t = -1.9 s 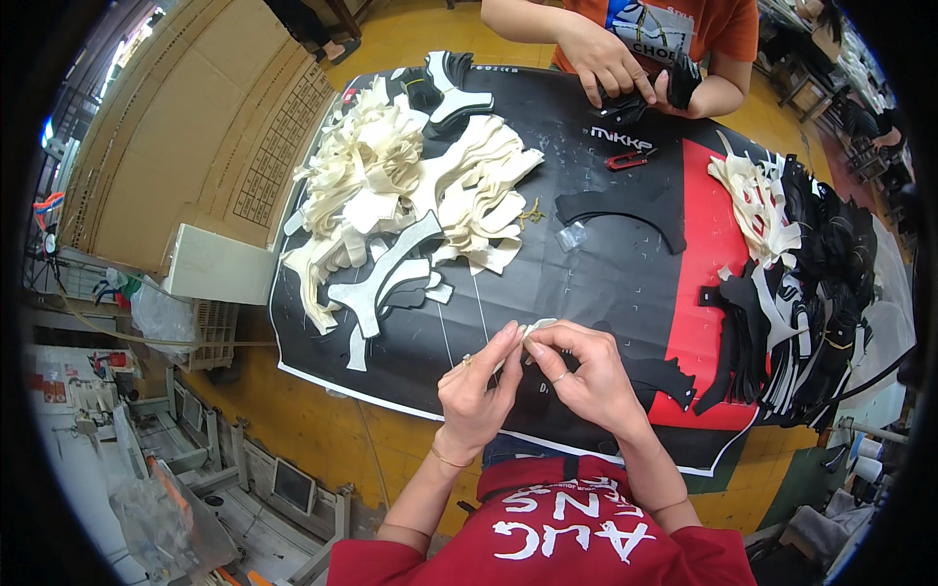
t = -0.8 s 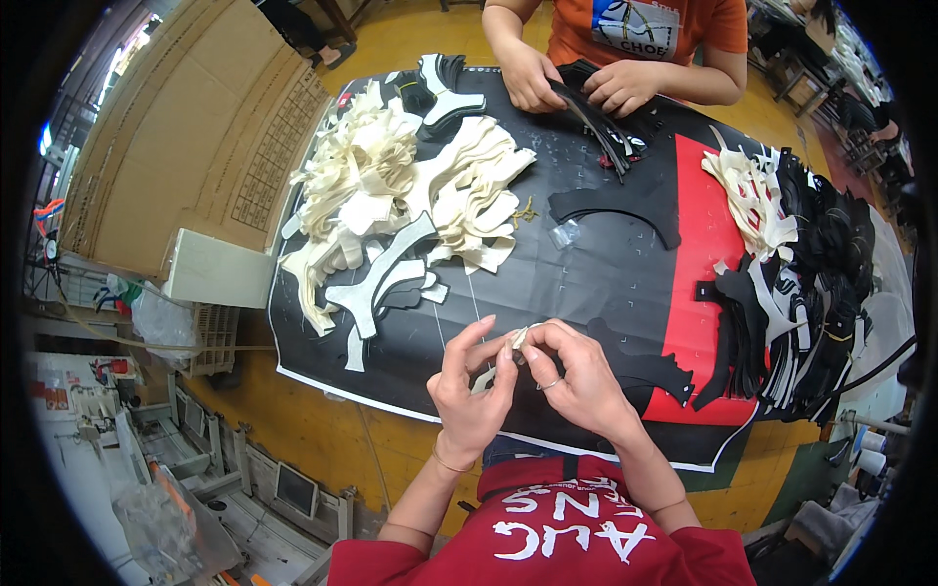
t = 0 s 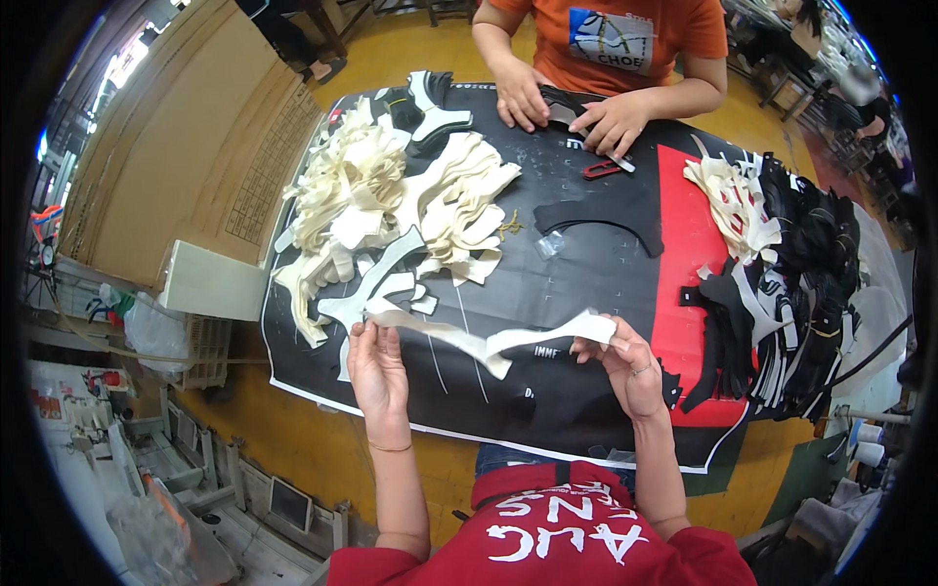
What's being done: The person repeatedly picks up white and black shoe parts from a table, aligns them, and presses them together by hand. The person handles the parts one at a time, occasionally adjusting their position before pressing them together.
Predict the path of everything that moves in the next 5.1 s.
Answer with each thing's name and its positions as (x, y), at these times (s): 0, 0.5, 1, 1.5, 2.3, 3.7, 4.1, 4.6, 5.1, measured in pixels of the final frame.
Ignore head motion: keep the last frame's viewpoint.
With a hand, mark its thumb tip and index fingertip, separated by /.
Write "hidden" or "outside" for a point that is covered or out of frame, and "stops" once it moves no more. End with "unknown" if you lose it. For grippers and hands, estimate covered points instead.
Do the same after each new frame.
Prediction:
white Y-shaped shoe part: (575, 328) (710, 311) (574, 362) (629, 409) (673, 375) (562, 309) (561, 308) (561, 310) (568, 302)
white Y-shaped shoe part: (399, 318) (345, 300) (361, 291) stops
black Y-shaped shoe part: (622, 366) (622, 366) (622, 366) (622, 366) (607, 342) (573, 294) stops
left hand: (362, 326)/(357, 326) (331, 310)/(308, 293) (563, 356)/(562, 323) (610, 407)/(616, 379) (589, 327)/(578, 292) (537, 358)/(543, 332) (538, 358)/(544, 332) (538, 357)/(549, 326) (537, 357)/(551, 325)
right hand: (616, 341)/(582, 336) (738, 351)/(713, 318) (579, 414)/(586, 390) (640, 397)/(638, 386) (691, 361)/(691, 356) (571, 294)/(566, 282) (570, 296)/(563, 282) (578, 293)/(564, 283) (563, 278)/(576, 275)

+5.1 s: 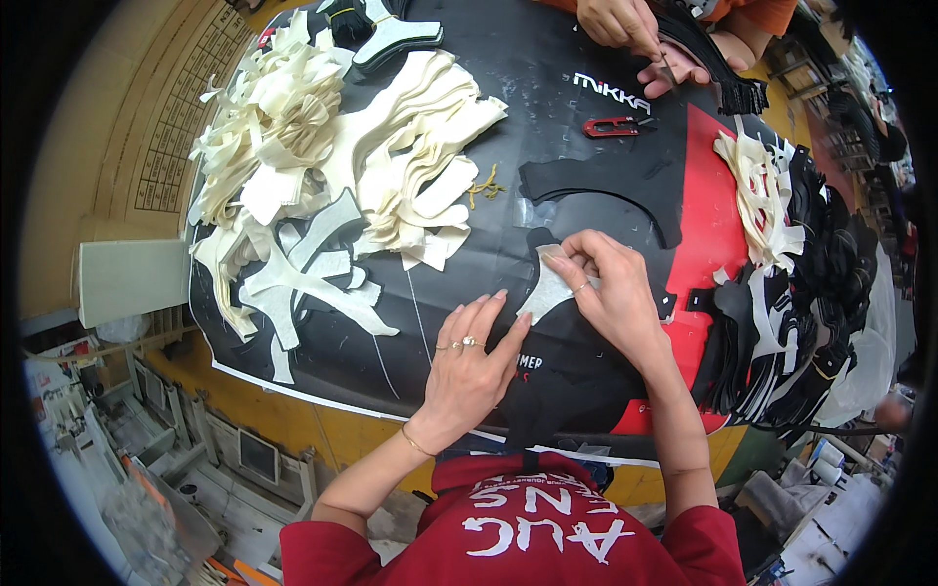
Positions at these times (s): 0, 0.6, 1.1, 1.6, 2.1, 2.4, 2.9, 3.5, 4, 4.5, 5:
white Y-shaped shoe part: (553, 289) (551, 284) (551, 280) (559, 278) (562, 284) (564, 286) (566, 287) (534, 287) (525, 281) (581, 280) (476, 254)
black Y-shaped shoe part: (539, 243) (539, 243) (539, 243) (539, 243) (539, 243) (539, 243) (539, 243) (539, 243) (564, 280) (582, 309) (468, 317)
left hand: (508, 349)/(529, 316) (507, 351)/(529, 318) (515, 351)/(530, 312) (540, 337)/(544, 265) (555, 351)/(549, 265) (553, 355)/(557, 274) (555, 355)/(560, 275) (599, 373)/(615, 294) (598, 365)/(626, 292) (568, 298)/(566, 271) (298, 247)/(292, 225)
right hand: (551, 259)/(567, 254) (545, 258)/(568, 255) (543, 258)/(564, 240) (564, 273)/(578, 238) (621, 291)/(626, 288) (620, 291)/(629, 289) (613, 295)/(632, 286) (645, 310)/(673, 281) (598, 337)/(631, 288) (620, 322)/(644, 278) (549, 325)/(555, 309)

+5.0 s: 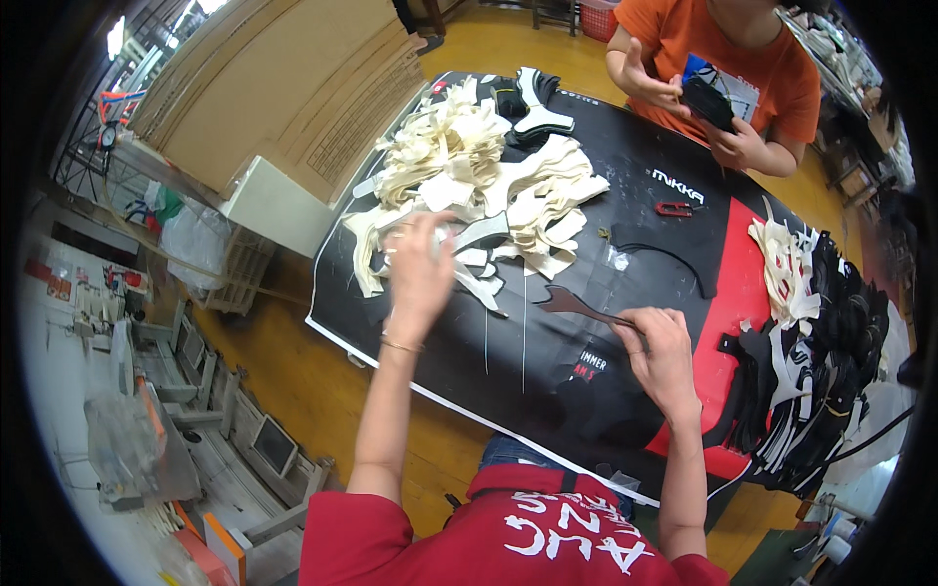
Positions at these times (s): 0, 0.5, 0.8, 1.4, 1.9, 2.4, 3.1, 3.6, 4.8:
white Y-shaped shoe part: (572, 278) (483, 225) (436, 224) (456, 235) stops
white Y-shaped shoe part: (462, 274) (436, 253) (367, 273) (657, 376) (654, 393) (651, 413) (673, 470) (690, 416) (626, 348)
black Y-shaped shoe part: (567, 302) (482, 232) (433, 231) (452, 240) stops
black Y-shaped shoe part: hidden hidden hidden hidden hidden hidden (622, 400) (641, 316) (628, 296)
left hand: (448, 238)/(449, 221) (416, 237)/(421, 229) (306, 275)/(308, 268) (637, 362)/(646, 342) (640, 375)/(637, 360) (633, 410)/(646, 384) (589, 390)/(590, 371) (617, 296)/(621, 268) (603, 346)/(611, 323)
right hand: (617, 328)/(622, 320) (512, 242)/(519, 229) (455, 252)/(470, 221) (618, 405)/(654, 337) (651, 405)/(645, 382) (653, 454)/(682, 389) (672, 476)/(677, 466) (686, 411)/(686, 403) (638, 328)/(642, 355)

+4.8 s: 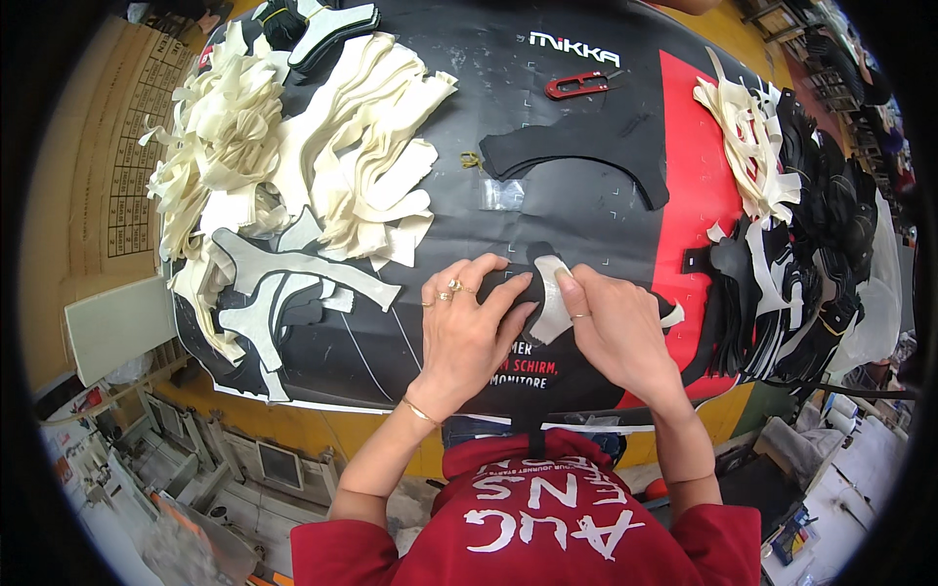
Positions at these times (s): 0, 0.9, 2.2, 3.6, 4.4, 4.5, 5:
white Y-shaped shoe part: (555, 299) (545, 297) (560, 285) (590, 340) (561, 316) (565, 312) (561, 300)
left hand: (523, 307)/(524, 278) (517, 312)/(524, 274) (494, 299)/(538, 252) (561, 369)/(557, 307) (516, 356)/(508, 327) stops
right hand: (565, 278)/(581, 306) (558, 272)/(569, 298) (563, 347)/(561, 291) (593, 362)/(606, 290) (564, 310)/(568, 300) (568, 308)/(569, 296) (563, 291)/(571, 282)

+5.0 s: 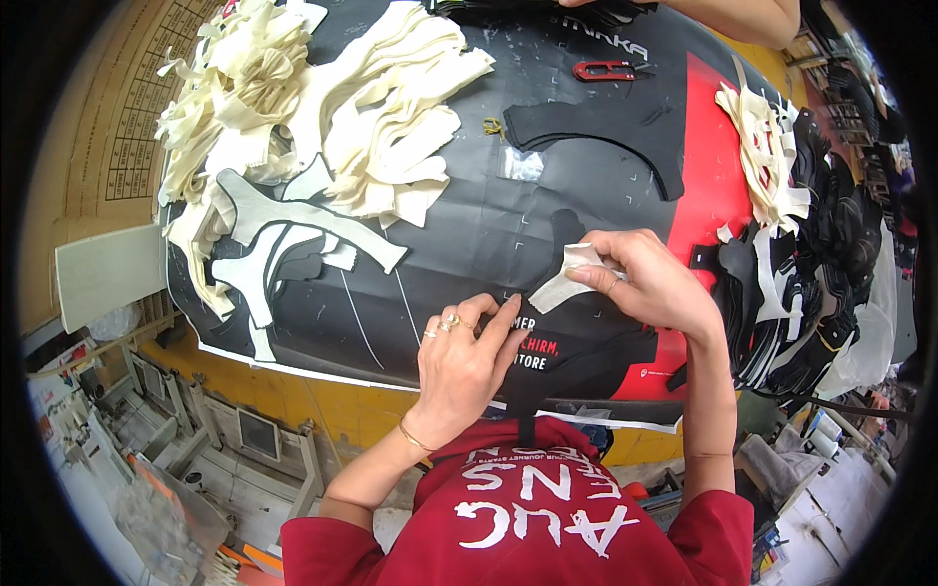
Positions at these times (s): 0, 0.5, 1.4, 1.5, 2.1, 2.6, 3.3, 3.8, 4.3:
white Y-shaped shoe part: (569, 280) (569, 274) (567, 267) (568, 266) (564, 265) (581, 265) (569, 268) (556, 258) (586, 268)
left hand: (514, 335)/(514, 299) (517, 332)/(520, 294) (509, 330)/(532, 295) (510, 330)/(532, 295) (511, 330)/(531, 295) (572, 315)/(577, 235) (563, 322)/(563, 225) (562, 329)/(583, 256) (567, 358)/(570, 258)
right hand: (572, 270)/(580, 263) (575, 266)/(578, 260) (575, 255)/(592, 253) (576, 251)/(593, 251) (571, 243)/(588, 248) (573, 244)/(597, 221) (623, 298)/(642, 307) (615, 294)/(636, 302) (640, 307)/(652, 316)

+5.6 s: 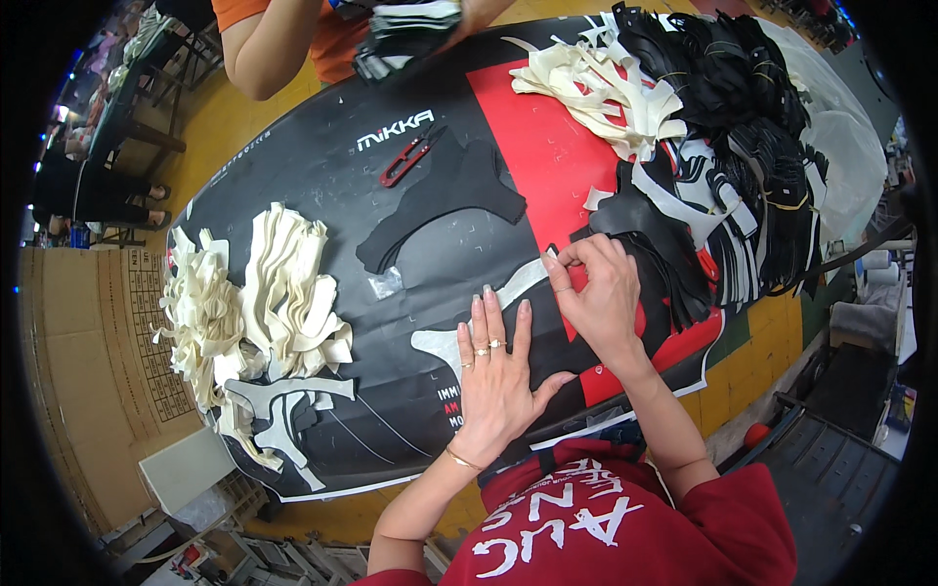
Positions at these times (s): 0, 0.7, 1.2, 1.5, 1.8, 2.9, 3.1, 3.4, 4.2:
white Y-shaped shoe part: (454, 344) (452, 333) (444, 290) (493, 251) (511, 255) (216, 458) (279, 402) (284, 402) (282, 411)
black Y-shaped shoe part: (454, 350) (454, 350) (436, 310) (490, 276) (507, 283) (219, 466) (283, 412) stops
right hand: (549, 259)/(566, 266) (515, 326)/(525, 256) (544, 378)/(548, 316) (577, 353)/(589, 292) (581, 335)/(591, 284) (573, 348)/(573, 303) (576, 344)/(578, 299) (583, 337)/(588, 292) (328, 325)/(305, 307)

